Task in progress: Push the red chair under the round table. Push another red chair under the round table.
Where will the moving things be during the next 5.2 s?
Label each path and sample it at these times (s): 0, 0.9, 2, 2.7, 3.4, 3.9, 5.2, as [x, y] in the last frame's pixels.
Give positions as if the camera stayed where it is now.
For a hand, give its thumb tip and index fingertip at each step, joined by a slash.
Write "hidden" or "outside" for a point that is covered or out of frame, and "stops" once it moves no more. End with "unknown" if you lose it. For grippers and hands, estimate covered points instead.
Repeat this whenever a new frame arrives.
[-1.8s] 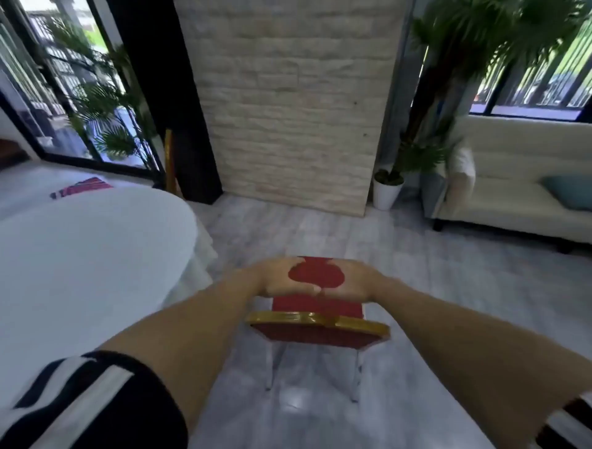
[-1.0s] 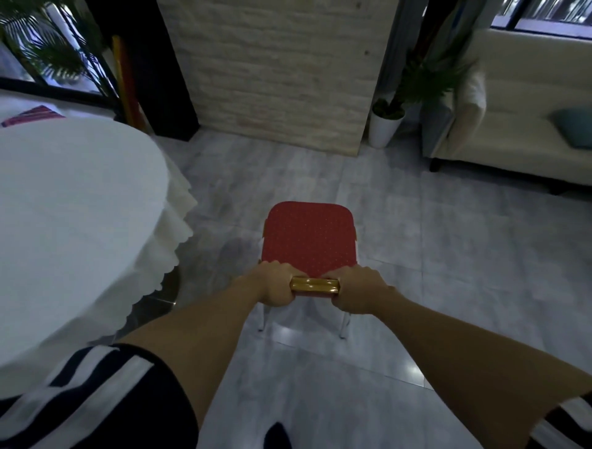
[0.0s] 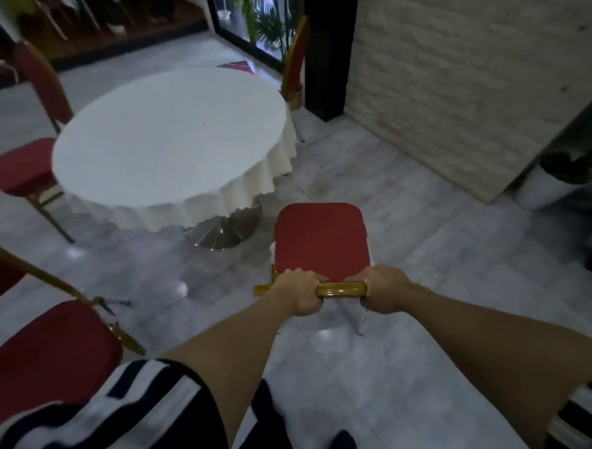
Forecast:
red chair with gold frame: [321, 261] [274, 258] [254, 226] [299, 126] stops
left hand: [318, 296]/[328, 293] [296, 288]/[304, 278] [260, 225]/[265, 214] [290, 95]/[275, 95] [370, 58]/[354, 50] [366, 21]/[346, 19] [324, 2]/[307, 5]
right hand: [365, 298]/[346, 298] [331, 264]/[316, 269] [287, 206]/[274, 211] [308, 101]/[314, 99] [378, 46]/[381, 39] [373, 20]/[376, 11] outside

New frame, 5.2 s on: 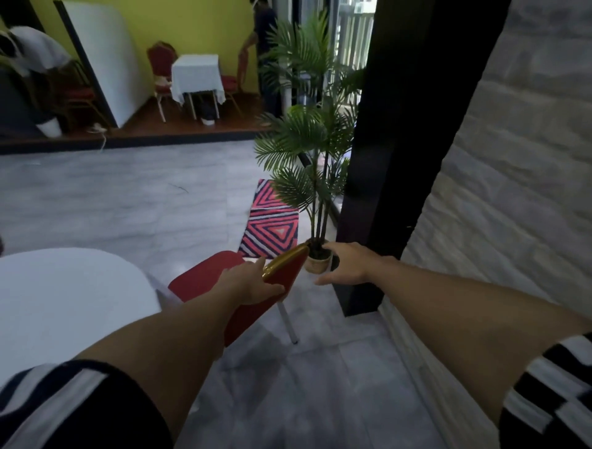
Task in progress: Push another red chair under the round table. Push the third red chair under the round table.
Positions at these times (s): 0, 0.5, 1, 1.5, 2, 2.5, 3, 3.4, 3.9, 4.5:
red chair with gold frame: [242, 294] [242, 294] [238, 283] [241, 280] [257, 290] [274, 298] [269, 293] [243, 297] [225, 295] [232, 248]
left hand: [286, 286]/[266, 262] [273, 275]/[243, 259] [265, 286]/[259, 289] [265, 285]/[268, 285] [303, 275]/[302, 277] [323, 265]/[319, 270] [312, 266]/[308, 269] [275, 279]/[275, 277] [261, 269]/[255, 276] [197, 217]/[169, 231]
right hand: [308, 284]/[322, 250] [291, 267]/[282, 237] [287, 276]/[273, 266] [285, 266]/[289, 266] [304, 252]/[301, 259] [310, 246]/[307, 257] [297, 244]/[295, 256] [261, 255]/[259, 262] [249, 257]/[242, 265] [206, 204]/[178, 208]

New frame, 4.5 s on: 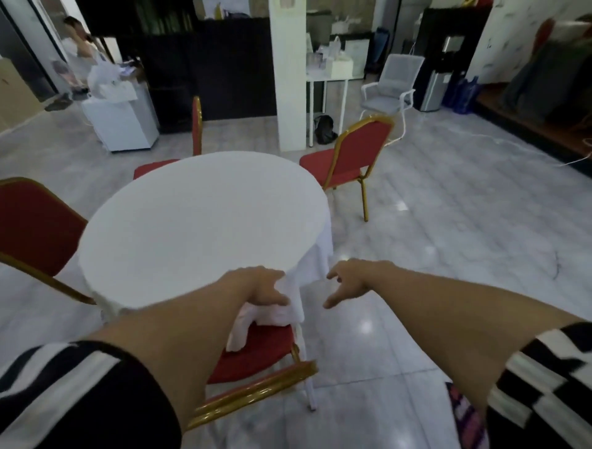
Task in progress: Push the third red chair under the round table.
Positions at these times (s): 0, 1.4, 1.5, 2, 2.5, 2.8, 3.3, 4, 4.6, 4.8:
red chair with gold frame and gold legs: [344, 162] [344, 162] [344, 162] [344, 162] [344, 162] [343, 154] [345, 159] [339, 162] [357, 182] [365, 186]
left hand: [293, 300]/[282, 273] [414, 138]/[400, 132] [415, 132]/[401, 127] [402, 112]/[389, 108] [379, 120]/[366, 113] [371, 127]/[361, 126] [366, 128]/[368, 130] [379, 128]/[378, 131] [413, 129]/[406, 134] [420, 126]/[411, 133]
right hand: [321, 306]/[329, 272] [427, 138]/[431, 130] [430, 133]/[432, 125] [418, 113]/[416, 104] [389, 113]/[385, 104] [382, 123]/[373, 118] [379, 127]/[373, 130] [385, 125]/[380, 131] [399, 124]/[397, 130] [403, 123]/[402, 130]

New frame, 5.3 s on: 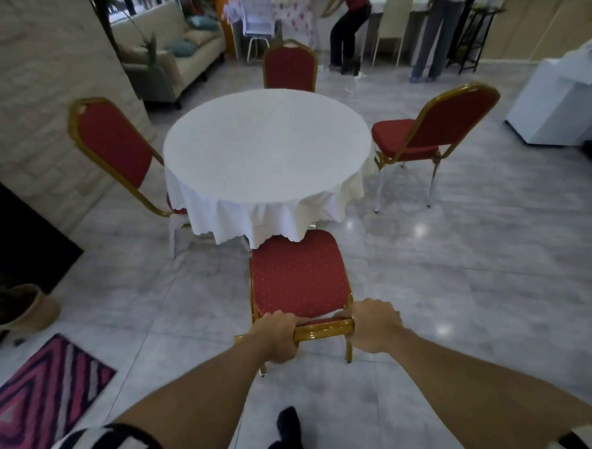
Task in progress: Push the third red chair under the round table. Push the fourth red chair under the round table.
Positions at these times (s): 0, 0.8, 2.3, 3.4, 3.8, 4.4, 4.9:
red chair with gold frame and gold legs: [300, 289] [295, 254] hidden hidden hidden hidden [360, 210]
red chair with gold frame: [426, 134] [426, 134] [426, 134] [426, 134] [424, 122] [422, 129] [414, 135]
left hand: [294, 340]/[311, 330] [292, 247]/[306, 239] [473, 117]/[461, 106] [488, 89]/[476, 80] [470, 97]/[462, 90] [461, 98]/[461, 101] [475, 101]/[472, 104]
right hand: [345, 327]/[329, 324] [329, 232]/[316, 233] [489, 107]/[498, 106] [505, 82]/[502, 76] [484, 88]/[479, 80] [473, 97]/[466, 102] [484, 98]/[476, 102]

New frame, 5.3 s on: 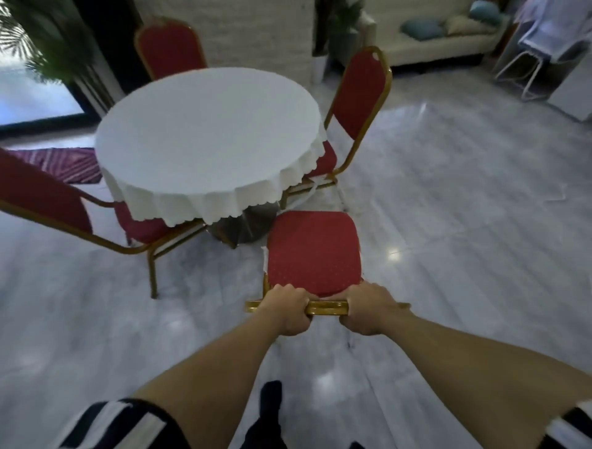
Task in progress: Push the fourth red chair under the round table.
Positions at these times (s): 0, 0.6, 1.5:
red chair with gold frame: [314, 268] [277, 287] [263, 250]
left hand: [308, 310]/[321, 303] [306, 359]/[318, 352] [259, 247]/[275, 242]
right hand: [341, 312]/[322, 305] [339, 339]/[326, 338] [286, 233]/[276, 235]

